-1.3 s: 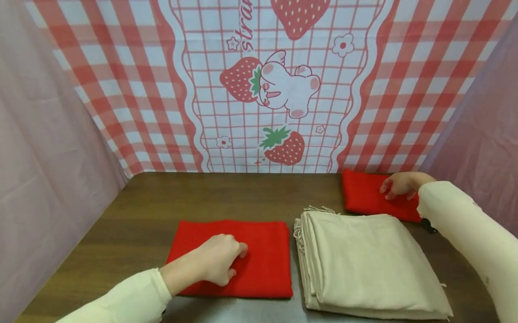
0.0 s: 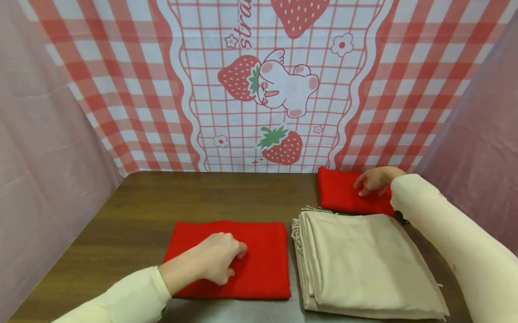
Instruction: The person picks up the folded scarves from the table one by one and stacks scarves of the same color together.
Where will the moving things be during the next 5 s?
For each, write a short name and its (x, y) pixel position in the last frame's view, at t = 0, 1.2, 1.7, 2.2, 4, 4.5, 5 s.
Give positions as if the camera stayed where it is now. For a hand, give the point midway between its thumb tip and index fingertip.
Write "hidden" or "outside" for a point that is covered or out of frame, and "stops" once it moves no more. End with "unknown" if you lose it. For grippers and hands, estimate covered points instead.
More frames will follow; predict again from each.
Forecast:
folded red scarf: (359, 191) hidden (343, 192) (342, 191) (325, 191) (321, 191) (316, 190)

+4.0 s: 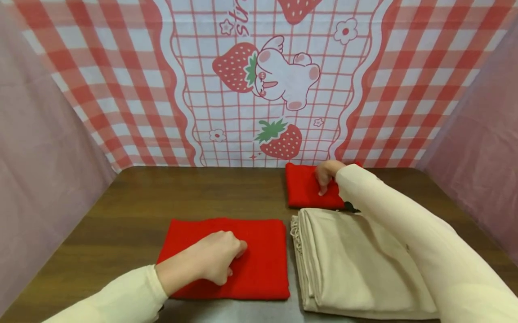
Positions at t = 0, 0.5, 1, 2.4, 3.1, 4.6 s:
folded red scarf: (325, 187) (321, 186) (316, 186) hidden (287, 187) (290, 188)
left hand: (239, 266) (238, 265) (239, 266) (238, 265) (237, 266) (251, 203)

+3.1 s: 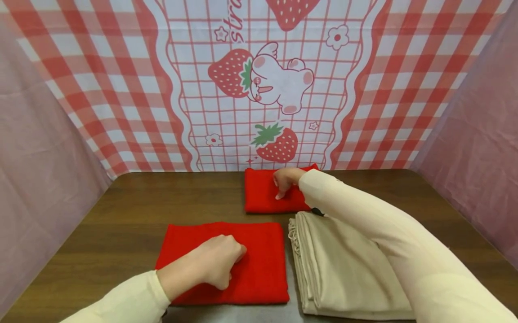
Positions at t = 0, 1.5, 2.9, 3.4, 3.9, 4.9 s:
left hand: (235, 270) (249, 206) (251, 180) (251, 182) (249, 184) (265, 184)
right hand: (283, 193) (293, 179) (323, 179) (325, 185) (325, 187) (317, 184)

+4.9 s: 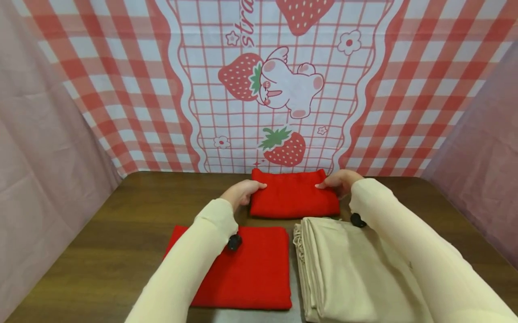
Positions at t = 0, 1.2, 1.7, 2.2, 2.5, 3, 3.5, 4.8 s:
left hand: (272, 187) (267, 186) (267, 185) (262, 181) (262, 180) (260, 179) (256, 181) (253, 180)
right hand: (324, 188) (322, 187) (327, 187) (327, 181) (327, 178) stops

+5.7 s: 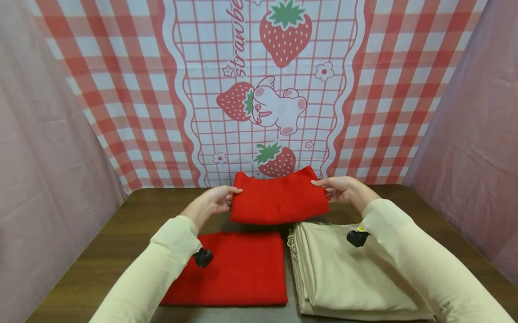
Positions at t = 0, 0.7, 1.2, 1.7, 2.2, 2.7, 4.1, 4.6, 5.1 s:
folded red scarf: (278, 198) (278, 201) (276, 204) (274, 209) (273, 211) (269, 214) (257, 221) (249, 220) (240, 225)
left hand: (248, 191) (246, 193) (244, 196) (241, 199) (240, 202) (236, 205) (223, 210) (213, 209) (203, 213)
right hand: (317, 184) (318, 187) (318, 188) (318, 191) (317, 194) (315, 200) (304, 201) (298, 202) (292, 210)

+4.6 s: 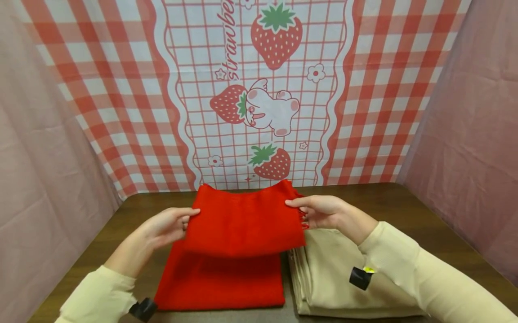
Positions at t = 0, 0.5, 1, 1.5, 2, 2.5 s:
folded red scarf: (244, 222) (235, 227) (228, 236) (223, 244) (223, 254) (222, 264)
left hand: (208, 212) (198, 215) (190, 224) (185, 230) (185, 240) (184, 247)
right hand: (292, 203) (286, 210) (281, 219) (275, 228) (274, 238) (274, 246)

